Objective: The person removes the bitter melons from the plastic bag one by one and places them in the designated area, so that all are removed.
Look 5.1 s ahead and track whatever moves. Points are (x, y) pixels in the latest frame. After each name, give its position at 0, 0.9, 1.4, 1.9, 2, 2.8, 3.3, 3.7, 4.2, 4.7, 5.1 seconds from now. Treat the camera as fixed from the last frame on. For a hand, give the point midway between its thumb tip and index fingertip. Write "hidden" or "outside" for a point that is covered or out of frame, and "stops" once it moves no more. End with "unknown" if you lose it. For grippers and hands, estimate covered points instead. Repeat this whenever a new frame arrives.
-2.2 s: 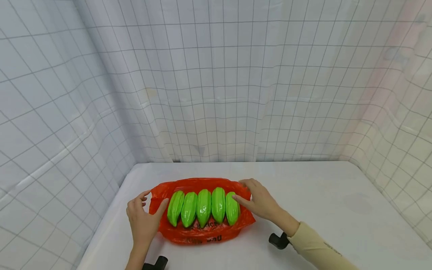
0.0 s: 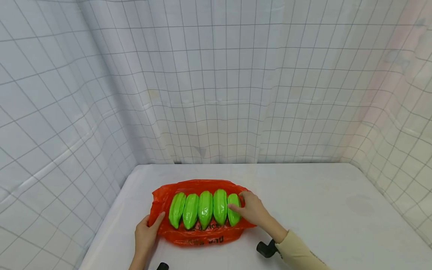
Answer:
green bitter melon: (234, 210) (234, 210) (233, 209) (234, 208) (234, 208) (234, 207) (234, 205) (234, 202) (237, 198) (245, 191) (252, 185)
right hand: (227, 202) (224, 205) (225, 204) (225, 203) (225, 203) (226, 200) (226, 197) (227, 193) (231, 190) (239, 184) (247, 177)

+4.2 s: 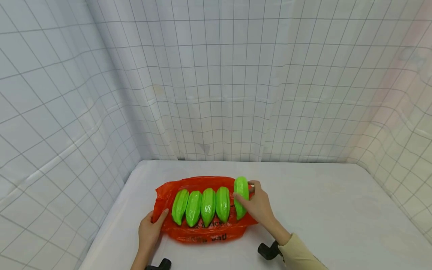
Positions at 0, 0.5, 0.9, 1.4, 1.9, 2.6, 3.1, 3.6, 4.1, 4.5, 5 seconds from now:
green bitter melon: (241, 197) (249, 190) (256, 184) (266, 179) (268, 178) (268, 183) (268, 186) stops
right hand: (234, 188) (242, 182) (251, 176) (261, 171) (262, 170) (262, 175) (262, 179) (262, 180) (263, 180) stops

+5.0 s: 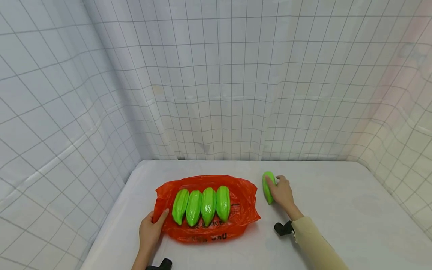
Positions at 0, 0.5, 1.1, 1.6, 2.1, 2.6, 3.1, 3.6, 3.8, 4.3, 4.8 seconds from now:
right hand: (266, 177) (265, 171) (251, 169) (237, 174) (224, 180) (220, 184) (218, 188) (218, 191) (218, 191) (216, 194) (215, 195)

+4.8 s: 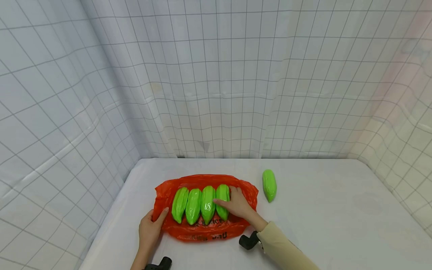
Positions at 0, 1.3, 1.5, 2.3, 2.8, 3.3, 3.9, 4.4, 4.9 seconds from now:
green bitter melon: (223, 202) (223, 201) (223, 201) (223, 198) (224, 194) (226, 189) (231, 185) (236, 182) (242, 178)
right hand: (215, 193) (216, 193) (216, 193) (216, 189) (217, 185) (219, 180) (225, 176) (230, 173) (236, 169)

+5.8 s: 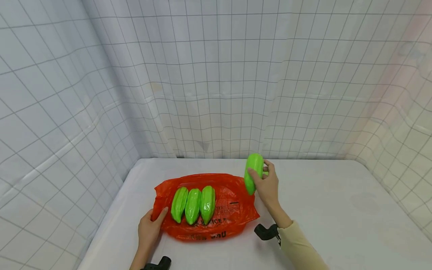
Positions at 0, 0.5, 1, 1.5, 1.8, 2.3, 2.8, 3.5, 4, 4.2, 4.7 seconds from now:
green bitter melon: (254, 173) (261, 172) (270, 171) (274, 171) (278, 171) (281, 174) (282, 177) (282, 181) stops
right hand: (249, 164) (255, 164) (264, 163) (269, 163) (272, 164) (276, 167) (277, 171) (277, 175) stops

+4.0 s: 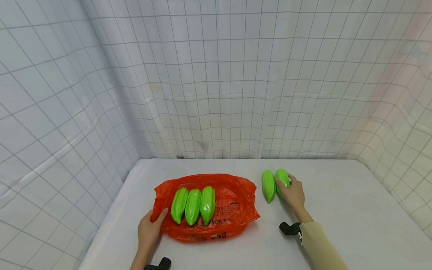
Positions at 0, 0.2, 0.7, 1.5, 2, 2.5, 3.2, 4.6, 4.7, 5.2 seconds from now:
right hand: (276, 177) (276, 177) (277, 178) (280, 177) (282, 171) (271, 168) (248, 173) (208, 187) (207, 187) (203, 191)

